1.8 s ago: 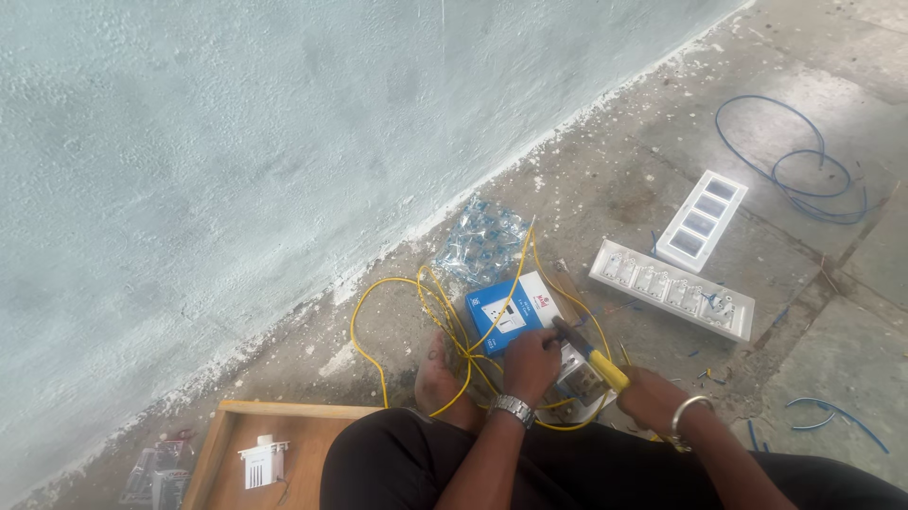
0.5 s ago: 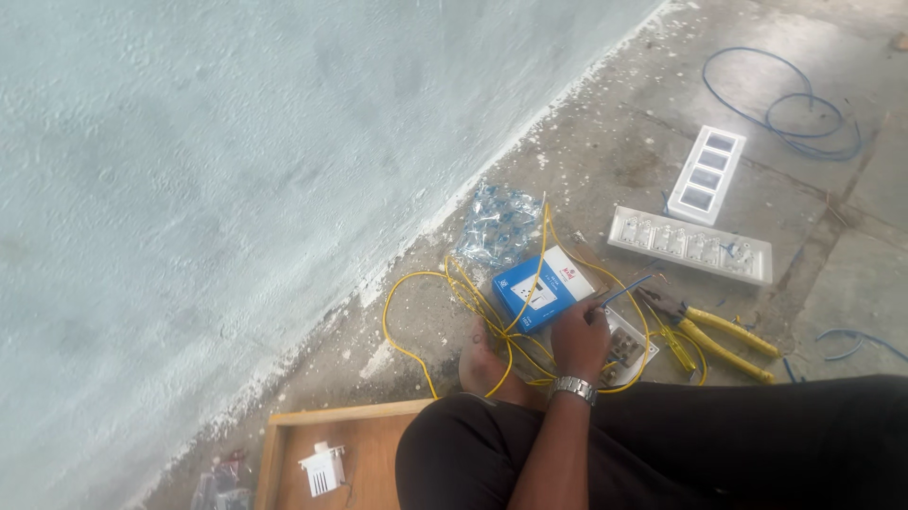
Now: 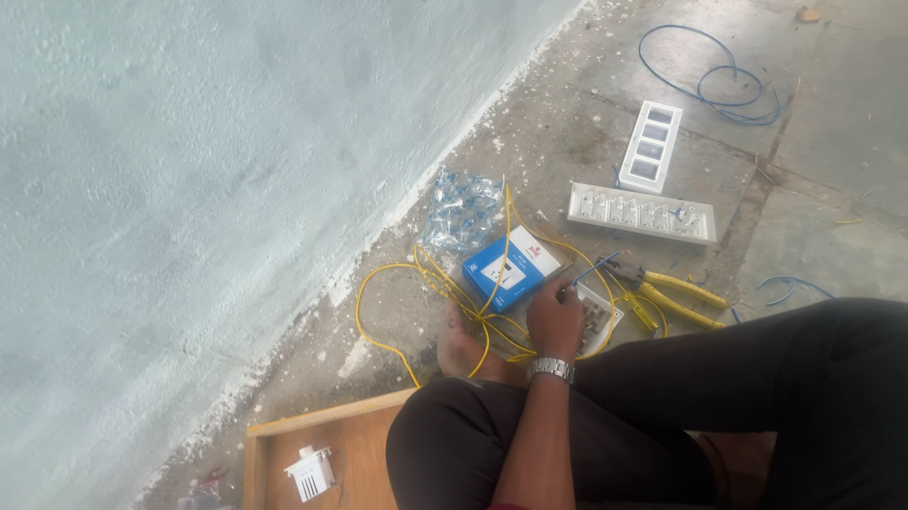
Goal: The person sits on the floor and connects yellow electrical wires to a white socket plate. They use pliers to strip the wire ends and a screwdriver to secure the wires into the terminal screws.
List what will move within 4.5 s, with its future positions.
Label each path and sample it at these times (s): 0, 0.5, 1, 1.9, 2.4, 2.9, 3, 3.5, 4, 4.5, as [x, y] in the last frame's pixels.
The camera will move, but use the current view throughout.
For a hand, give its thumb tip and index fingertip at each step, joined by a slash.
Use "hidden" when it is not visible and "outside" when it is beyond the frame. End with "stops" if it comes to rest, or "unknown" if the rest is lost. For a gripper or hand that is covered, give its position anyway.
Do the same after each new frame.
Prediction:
black-handled pliers: hidden hidden hidden [667, 290] [640, 292] [630, 293] [627, 292] [623, 290] [628, 286] [621, 288]
short blue wire piece: [589, 271] [588, 263] [581, 272] [572, 265] [571, 250] [572, 263] [571, 265] [578, 267] [574, 269] [581, 272]
left hand: [571, 289]/[569, 283] [574, 281]/[570, 273] [565, 292]/[560, 287] [563, 284]/[565, 282] [565, 272]/[566, 273] [572, 270]/[573, 269] [573, 272]/[574, 271] [580, 272]/[581, 269] [576, 271]/[582, 276] [582, 271]/[589, 281]
right hand: [653, 369]/[632, 347] [745, 381]/[701, 360] [743, 367]/[693, 353] [675, 289]/[626, 293] [656, 317]/[638, 316] [638, 313]/[628, 303] [640, 317]/[627, 310] [641, 312]/[627, 296] [632, 307]/[614, 292] [636, 306]/[624, 288]

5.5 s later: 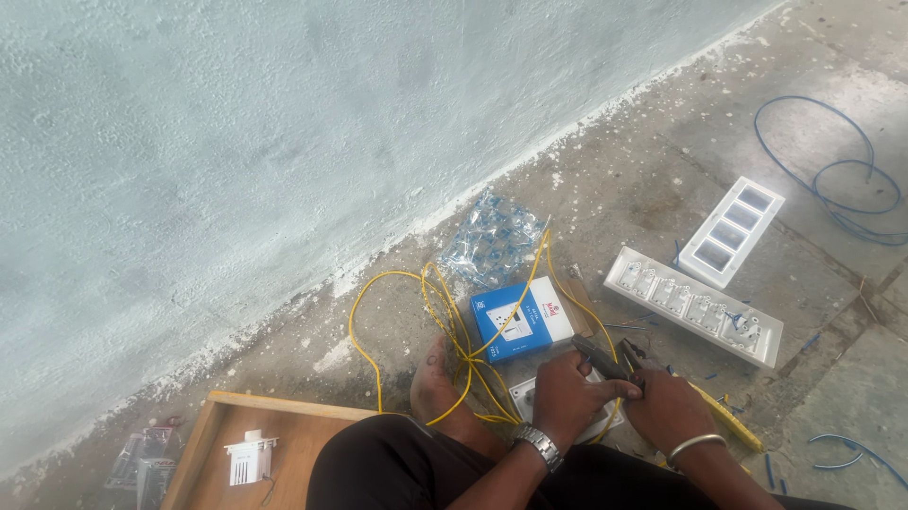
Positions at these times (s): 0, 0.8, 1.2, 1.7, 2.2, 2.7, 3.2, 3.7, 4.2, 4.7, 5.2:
black-handled pliers: [626, 374] [643, 382] [634, 381] [629, 372] [633, 371] [642, 382] [641, 378] [631, 364] [682, 362] [741, 385] [741, 385]
short blue wire piece: [585, 358] [594, 351] [594, 360] [589, 357] [597, 357] [598, 344] [597, 354] [593, 354] [590, 342] [603, 352] [609, 367]
left hand: [637, 393]/[599, 380] [595, 350]/[604, 368] [597, 364]/[590, 374] [637, 392]/[612, 373] [645, 390]/[596, 385] [601, 342]/[609, 359] [610, 356]/[605, 362] [645, 384]/[598, 375] [596, 348]/[597, 349] [603, 353]/[607, 367] [619, 369]/[610, 370]
right hand: [632, 392]/[630, 387] [645, 408]/[640, 403] [647, 409]/[648, 411] [632, 387]/[637, 390] [631, 398]/[631, 404] [645, 406]/[650, 401] [649, 397]/[656, 404] [630, 392]/[638, 391] [677, 382]/[702, 377] [621, 360]/[618, 343] [627, 362]/[627, 367]

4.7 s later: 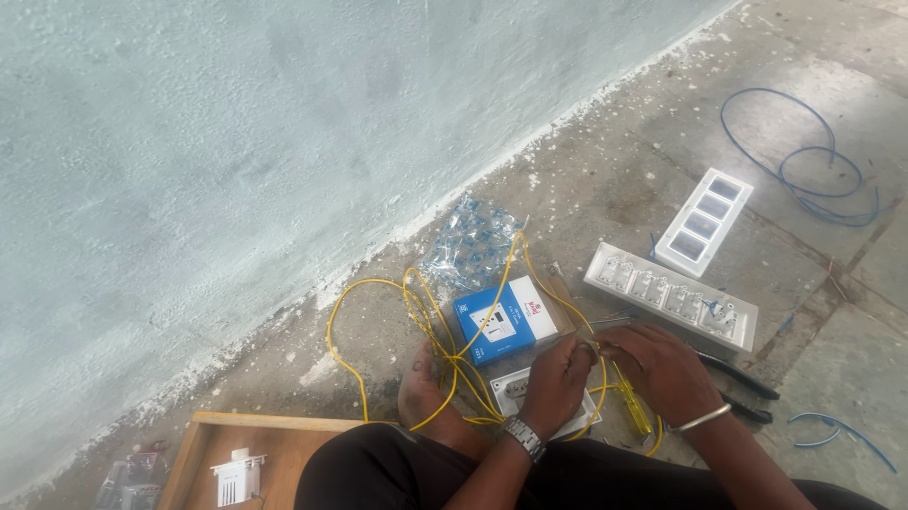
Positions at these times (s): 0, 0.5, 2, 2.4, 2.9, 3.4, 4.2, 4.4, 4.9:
yellow tester screwdriver: [634, 408] [634, 408] [634, 408] [634, 408] [634, 408] [634, 408] [615, 383] [615, 382] [587, 383]
white socket plate: [539, 398] [539, 398] [539, 398] [539, 398] [539, 398] [539, 398] [565, 401] [556, 403] [555, 406]
short blue wire piece: [586, 346] [593, 361] [595, 351] [596, 359] [595, 359] [594, 366] hidden hidden hidden
left hand: [586, 347]/[591, 360] [602, 362]/[594, 364] [603, 356]/[596, 355] [595, 361]/[596, 365] [600, 368]/[593, 366] [598, 370]/[595, 371] [536, 364]/[534, 367] [531, 370]/[528, 372] [566, 380]/[560, 384]
right hand: [603, 353]/[599, 337] [611, 355]/[612, 360] [605, 356]/[602, 348] [609, 355]/[600, 335] [610, 358]/[609, 354] [605, 366]/[605, 370] [613, 391]/[626, 368] [629, 381]/[633, 367] [564, 400]/[579, 394]

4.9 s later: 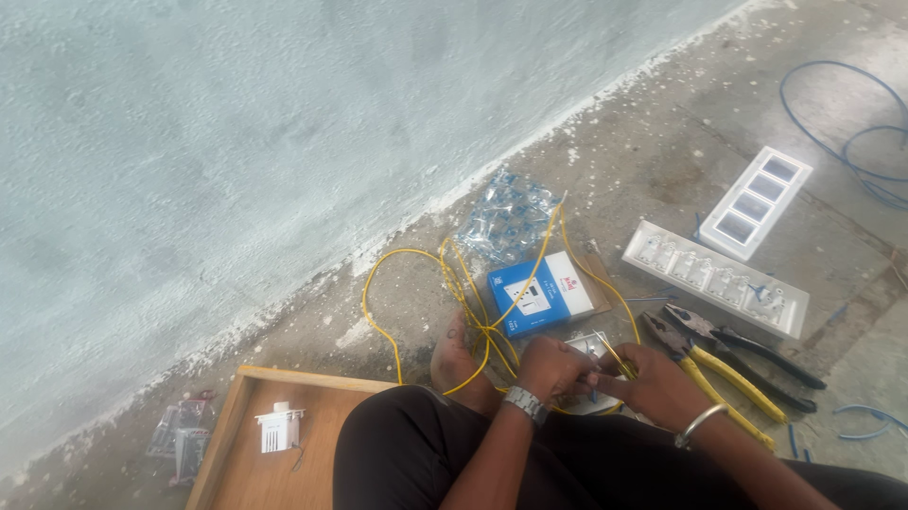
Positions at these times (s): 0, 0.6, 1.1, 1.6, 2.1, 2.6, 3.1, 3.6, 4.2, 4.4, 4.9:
left hand: [596, 359]/[589, 363] [558, 346]/[562, 343] [573, 358]/[577, 351] [576, 362]/[576, 354] [571, 356]/[576, 353] [573, 358]/[574, 355] [585, 355]/[576, 349] [586, 354]/[571, 350] [565, 355]/[565, 349] [573, 358]/[568, 348] [579, 369]/[579, 354]
right hand: [594, 378]/[609, 373] [611, 369]/[616, 371] [613, 366]/[618, 369] [611, 360]/[620, 369] [605, 366]/[617, 368] [595, 363]/[612, 364] [597, 364]/[616, 365] [597, 364]/[613, 368] [594, 361]/[603, 362] [593, 362]/[606, 365] [604, 366]/[615, 363]

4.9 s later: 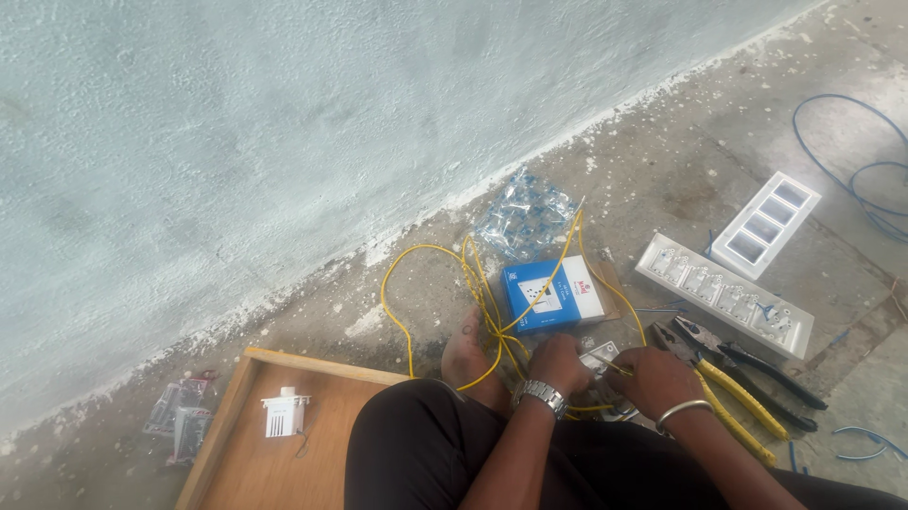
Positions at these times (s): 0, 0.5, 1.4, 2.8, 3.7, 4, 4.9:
yellow tester screwdriver: [620, 370] [624, 371] [617, 373] [625, 370] [657, 351] [676, 383] [659, 385]
white socket plate: [602, 378] [602, 378] [599, 378] [607, 378] [617, 385] stops
left hand: [580, 378]/[580, 363] [586, 376]/[583, 357] [576, 363]/[573, 345] [608, 388]/[585, 372] [639, 417]/[590, 368] [645, 419]/[600, 355] [645, 424]/[607, 369]
right hand: [608, 377]/[618, 374] [613, 377]/[621, 379] [610, 380]/[620, 382] [613, 375]/[618, 380] [644, 357]/[658, 355] [662, 392]/[669, 378] [649, 393]/[653, 378]

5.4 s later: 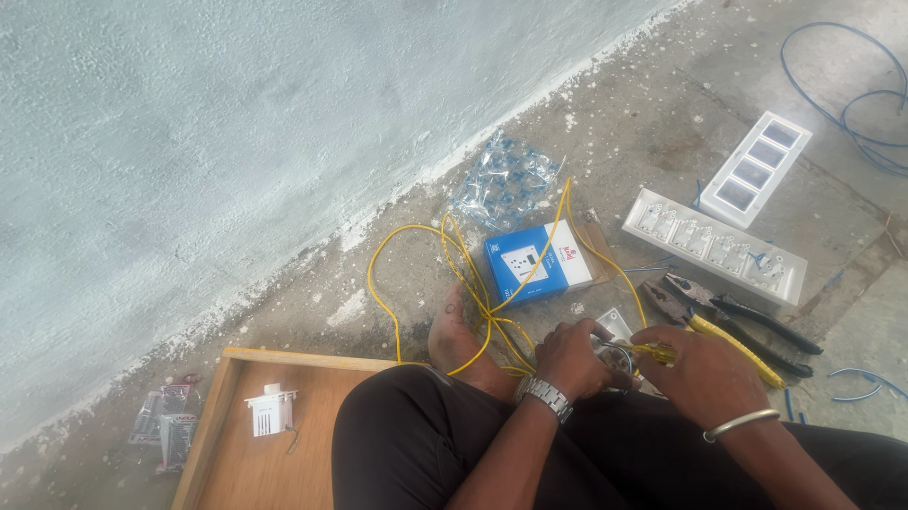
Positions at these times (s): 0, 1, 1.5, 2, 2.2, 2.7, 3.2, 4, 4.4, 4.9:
left hand: [637, 388]/[601, 336] [638, 394]/[608, 338] [637, 391]/[609, 339] [639, 390]/[611, 338] [637, 383]/[612, 338] [635, 391]/[611, 339] [612, 351]/[591, 331] stops
right hand: [637, 361]/[641, 344] [635, 352]/[667, 366] [642, 351]/[670, 368] [629, 358]/[658, 356] [635, 355]/[666, 364] [635, 350]/[665, 365] [641, 365]/[649, 351] [642, 360]/[663, 377] [642, 380]/[658, 374] [648, 368]/[649, 357]

